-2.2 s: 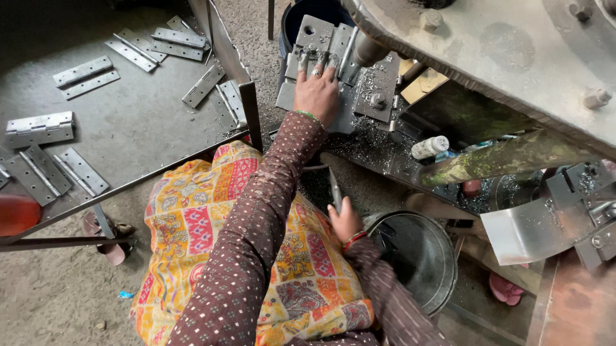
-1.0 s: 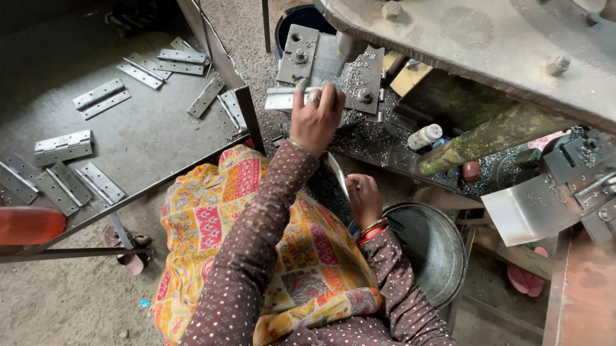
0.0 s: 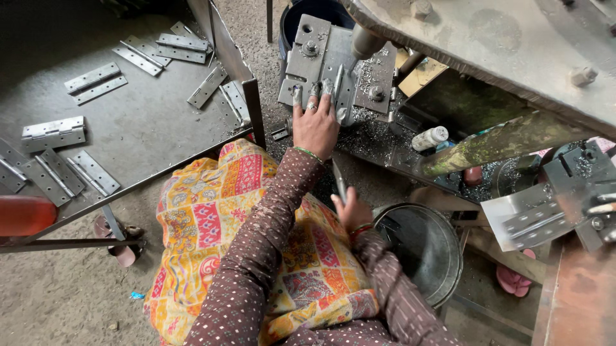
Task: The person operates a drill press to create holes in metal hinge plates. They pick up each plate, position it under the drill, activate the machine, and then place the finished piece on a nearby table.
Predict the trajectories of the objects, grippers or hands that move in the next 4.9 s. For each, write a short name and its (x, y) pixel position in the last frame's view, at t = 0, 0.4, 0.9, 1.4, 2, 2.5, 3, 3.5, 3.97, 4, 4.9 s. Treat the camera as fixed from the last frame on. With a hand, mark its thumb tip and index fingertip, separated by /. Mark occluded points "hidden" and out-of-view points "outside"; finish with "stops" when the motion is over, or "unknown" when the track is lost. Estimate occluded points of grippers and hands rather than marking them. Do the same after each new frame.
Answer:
steel butt hinge: (336, 90) (334, 86) (334, 78) (339, 62) (350, 48) (339, 54) stops
steel butt hinge: (206, 86) (206, 86) (206, 86) (206, 86) (206, 86) (199, 98) (207, 98) (195, 103) (280, 129) (290, 131) (335, 91)
metal drill press lever: (340, 183) (343, 177) (338, 188) (335, 185) (345, 186) (348, 180) (353, 179) (351, 177) (342, 177) (343, 178) (336, 186)
left hand: (331, 116)/(326, 101) (324, 118)/(323, 105) (326, 110)/(327, 97) (329, 103)/(330, 93) (339, 94)/(341, 87) (214, 117)/(203, 103) (210, 116)/(206, 108) (199, 114)/(185, 108) (267, 147)/(260, 133) (278, 148)/(271, 134) (326, 124)/(324, 106)
right hand: (336, 198)/(348, 197) (339, 195)/(354, 192) (333, 200)/(346, 195) (330, 201)/(344, 195) (337, 200)/(348, 196) (355, 190)/(361, 179) (355, 190)/(362, 182) (355, 190)/(362, 182) (340, 189)/(351, 181) (340, 189)/(351, 181) (331, 199)/(345, 194)

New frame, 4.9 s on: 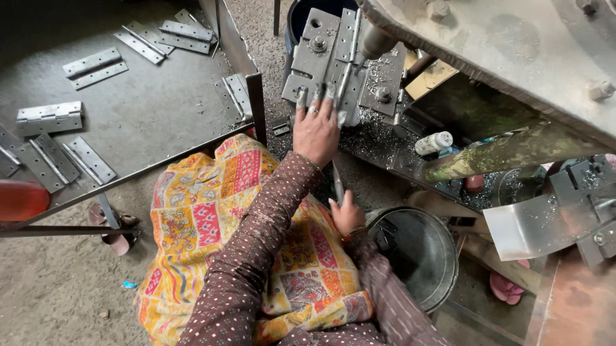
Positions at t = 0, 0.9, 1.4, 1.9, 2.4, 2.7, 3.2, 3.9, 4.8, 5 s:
steel butt hinge: (344, 90) (338, 79) (344, 76) (342, 66) (348, 53) (345, 58) (340, 136) (327, 98) (344, 74) (342, 71)
metal drill press lever: (338, 185) (336, 184) (337, 186) (330, 188) (334, 189) (340, 187) (342, 179) (343, 173) (349, 175) (337, 185)
left hand: (332, 123)/(330, 104) (329, 109)/(328, 98) (331, 111)/(331, 101) (335, 101)/(333, 87) (333, 84)/(334, 78) (334, 86)/(333, 84) (333, 146)/(335, 138) (329, 116)/(315, 100) (337, 104)/(335, 92) (332, 99)/(331, 87)
right hand: (332, 198)/(346, 193) (332, 199)/(346, 193) (328, 201)/(343, 193) (325, 202)/(338, 197) (328, 201)/(341, 199) (337, 199)/(351, 194) (351, 184)/(361, 178) (350, 185)/(359, 180) (343, 197)/(359, 198) (332, 196)/(344, 195)

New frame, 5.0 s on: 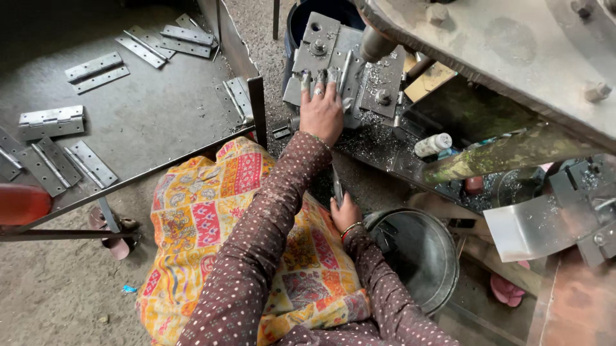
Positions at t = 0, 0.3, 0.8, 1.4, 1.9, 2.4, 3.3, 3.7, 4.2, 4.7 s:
steel butt hinge: (344, 75) (348, 76) (353, 68) (357, 56) stops
steel butt hinge: (235, 101) (235, 101) (235, 101) (235, 101) (237, 107) (187, 132) (176, 151) (183, 94) (261, 86) (267, 80)
metal drill press lever: (337, 187) (346, 184) (343, 190) (347, 194) (358, 189) (359, 191) (361, 188) (357, 186) stops
left hand: (334, 102)/(333, 91) (340, 111)/(337, 103) (339, 101)/(339, 90) (340, 113)/(340, 95) (239, 117)/(249, 103) (203, 138)/(188, 129) (171, 151)/(174, 139) (176, 106)/(174, 95) (243, 99)/(242, 88) (245, 100)/(243, 87)
right hand: (332, 198)/(344, 198) (342, 201)/(357, 199) (337, 202)/(348, 204) (339, 206)/(345, 206) (348, 204)/(356, 209) (350, 207)/(359, 211) (350, 205)/(359, 209) (348, 203)/(357, 206) (345, 204)/(354, 208) (343, 203)/(354, 203)

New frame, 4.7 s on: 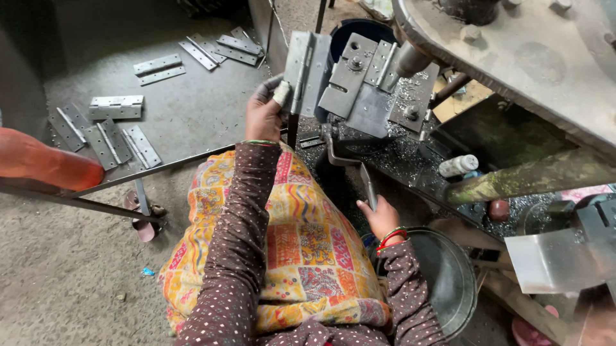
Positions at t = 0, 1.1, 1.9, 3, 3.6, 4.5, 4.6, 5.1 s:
steel butt hinge: (305, 74) (372, 114) (374, 92) (381, 81) (386, 79) (379, 98) (372, 117) (364, 121)
metal drill press lever: (369, 188) (370, 186) (365, 185) (360, 193) (358, 197) (368, 176) (369, 178) (367, 182)
left hand: (281, 92)/(280, 81) (374, 139)/(361, 120) (367, 111)/(365, 100) (372, 106)/(371, 94) (370, 109)/(371, 96) (358, 135)/(359, 130) (355, 141)/(360, 126) (345, 108)/(345, 98)
right hand: (358, 202)/(369, 204) (361, 197)/(377, 199) (359, 205)/(374, 206) (354, 203)/(367, 206) (351, 207)/(364, 207) (375, 187)/(387, 182) (375, 184)/(388, 179) (372, 191)/(384, 186)

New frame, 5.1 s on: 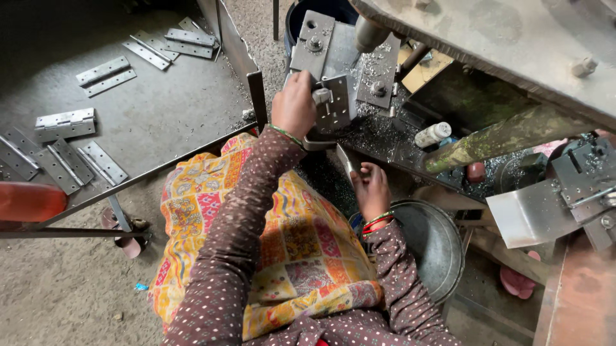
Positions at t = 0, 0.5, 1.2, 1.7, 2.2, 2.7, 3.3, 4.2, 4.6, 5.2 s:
steel butt hinge: (329, 104) (306, 88) (340, 98) (346, 76) (341, 82) (344, 64) (349, 58) (353, 34) (351, 39) (351, 39)
steel butt hinge: (64, 166) (64, 166) (64, 166) (64, 166) (64, 166) (64, 166) (64, 166) (64, 166) (64, 166) (117, 148)
steel butt hinge: (100, 164) (100, 164) (100, 164) (100, 164) (100, 164) (100, 164) (100, 164) (100, 164) (100, 164) (115, 170)
metal drill press lever: (346, 164) (347, 162) (346, 162) (347, 173) (341, 179) (348, 170) (347, 174) (345, 175) (359, 173) (356, 169)
left hand: (309, 92)/(307, 81) (349, 84)/(345, 75) (352, 126)/(334, 102) (343, 106)/(336, 90) (335, 105)/(331, 94) (337, 90)/(335, 76) (341, 89)/(340, 77) (339, 79)/(341, 80) (188, 131)/(183, 112) (132, 157)/(118, 144)
right hand: (352, 173)/(364, 166) (353, 173)/(363, 166) (352, 172)/(362, 167) (337, 187)/(351, 184) (336, 188)/(347, 186) (344, 188)/(357, 186) (343, 192)/(359, 187) (341, 188)/(351, 184) (352, 192)/(363, 194) (348, 188)/(359, 190)

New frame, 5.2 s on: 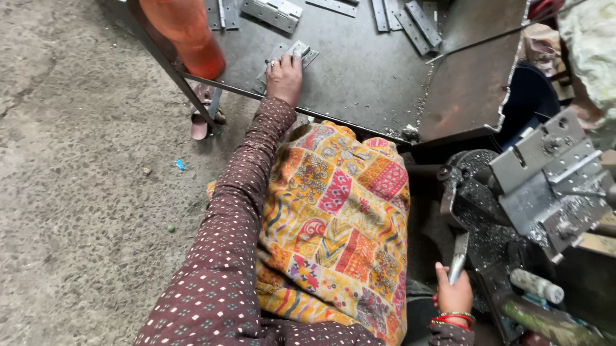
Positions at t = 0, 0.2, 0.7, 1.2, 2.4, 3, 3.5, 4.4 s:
steel butt hinge: (295, 58) (303, 61) (545, 132) (587, 154) (566, 211) (568, 204) (572, 193) (585, 182)
steel butt hinge: (271, 71) (289, 67) stops
metal drill press lever: (459, 258) (458, 259) (458, 254) (453, 249) (428, 240) (422, 236) (421, 239) (439, 242)
left hand: (291, 72)/(293, 52) (295, 75)/(304, 56) (504, 145)/(534, 134) (523, 166)/(557, 157) (524, 216)/(532, 196) (516, 210)/(526, 196) (525, 197)/(527, 185) (530, 184)/(535, 177)
right hand: (437, 265)/(442, 273) (436, 263)/(442, 271) (439, 262)/(445, 270) (436, 256)/(442, 264) (417, 245)/(429, 249) (409, 243)/(415, 247) (407, 242)/(414, 248) (421, 253)/(429, 262)

